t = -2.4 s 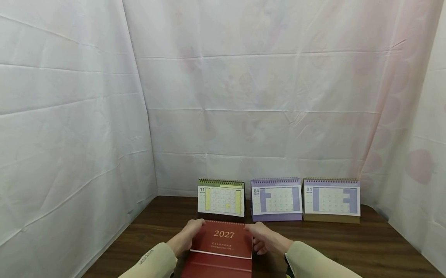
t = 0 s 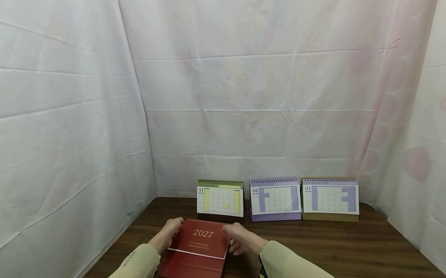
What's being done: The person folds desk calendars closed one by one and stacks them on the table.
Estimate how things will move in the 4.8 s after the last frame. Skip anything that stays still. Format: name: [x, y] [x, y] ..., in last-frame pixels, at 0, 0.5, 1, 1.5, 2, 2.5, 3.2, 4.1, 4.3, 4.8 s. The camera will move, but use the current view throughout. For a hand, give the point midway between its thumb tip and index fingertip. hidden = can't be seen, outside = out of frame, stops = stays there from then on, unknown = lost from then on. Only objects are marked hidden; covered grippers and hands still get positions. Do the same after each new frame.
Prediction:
red 2027 desk calendar: [199, 248] [194, 248] [189, 249] [183, 250] [179, 250] [175, 250] [172, 250] [166, 251] [164, 251] [160, 251]
right hand: [223, 236] [218, 237] [214, 236] [210, 237] [205, 238] [201, 238] [196, 238] [192, 238] [189, 238] [185, 238]

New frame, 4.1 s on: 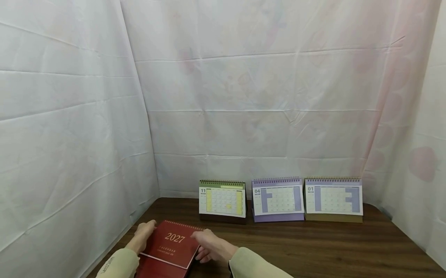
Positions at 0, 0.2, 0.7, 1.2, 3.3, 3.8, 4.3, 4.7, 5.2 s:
red 2027 desk calendar: [168, 252] [166, 252] [162, 253] [160, 252] [159, 253] [146, 251] stops
left hand: [152, 230] [149, 230] [144, 230] [142, 232] [138, 235] [160, 210] [189, 183] [196, 182] [198, 182]
right hand: [194, 239] [192, 239] [187, 238] [184, 237] [181, 238] [199, 207] [226, 181] [239, 178] [242, 182]

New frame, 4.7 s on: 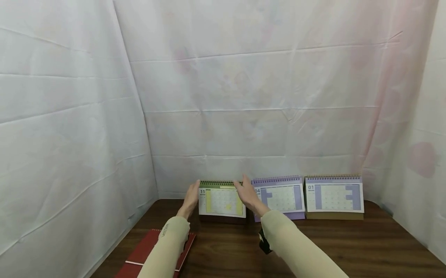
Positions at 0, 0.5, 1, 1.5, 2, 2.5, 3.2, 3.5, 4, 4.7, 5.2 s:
right hand: [238, 178] [242, 182] [246, 179] [246, 180] [246, 178] [246, 175] [246, 171] [245, 170] [246, 171] [246, 174] [246, 183]

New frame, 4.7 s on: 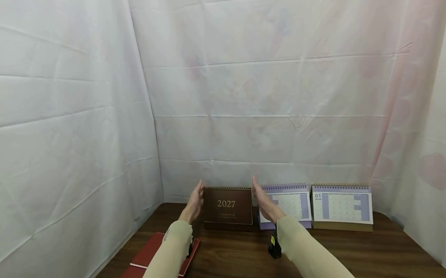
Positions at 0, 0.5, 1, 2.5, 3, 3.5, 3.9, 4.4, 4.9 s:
brown 2027 desk calendar with green-yellow pages: [228, 208] [228, 208] [228, 208] [229, 214] [234, 219] [241, 222] [248, 227] [258, 232] [262, 235]
left hand: [201, 185] [199, 191] [199, 193] [198, 198] unknown
right hand: [253, 179] [252, 188] [252, 192] [255, 194] [263, 198] [273, 201] [281, 204] [280, 216] [281, 218]

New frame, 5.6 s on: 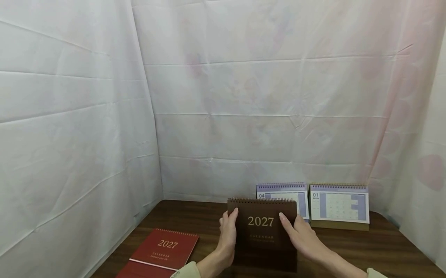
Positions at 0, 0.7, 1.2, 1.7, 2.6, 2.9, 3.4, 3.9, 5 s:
brown 2027 desk calendar with green-yellow pages: [263, 234] [268, 240] [270, 246] [272, 250] [272, 253] [272, 255] stops
left hand: [231, 209] [241, 217] [247, 224] [248, 229] [248, 237] [246, 239] [247, 240] [247, 242] [265, 247]
right hand: [291, 216] [283, 222] [289, 232] [291, 238] [290, 244] [290, 245] [291, 249] [293, 249] [278, 248]

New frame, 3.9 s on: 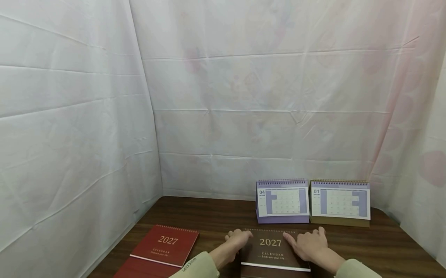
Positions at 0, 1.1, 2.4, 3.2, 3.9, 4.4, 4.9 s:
left hand: [247, 239] [265, 243] [266, 244] [266, 245] [255, 239] [247, 235] [245, 235]
right hand: [293, 245] [278, 245] [278, 246] [278, 246] [295, 245] [299, 244] [299, 243]

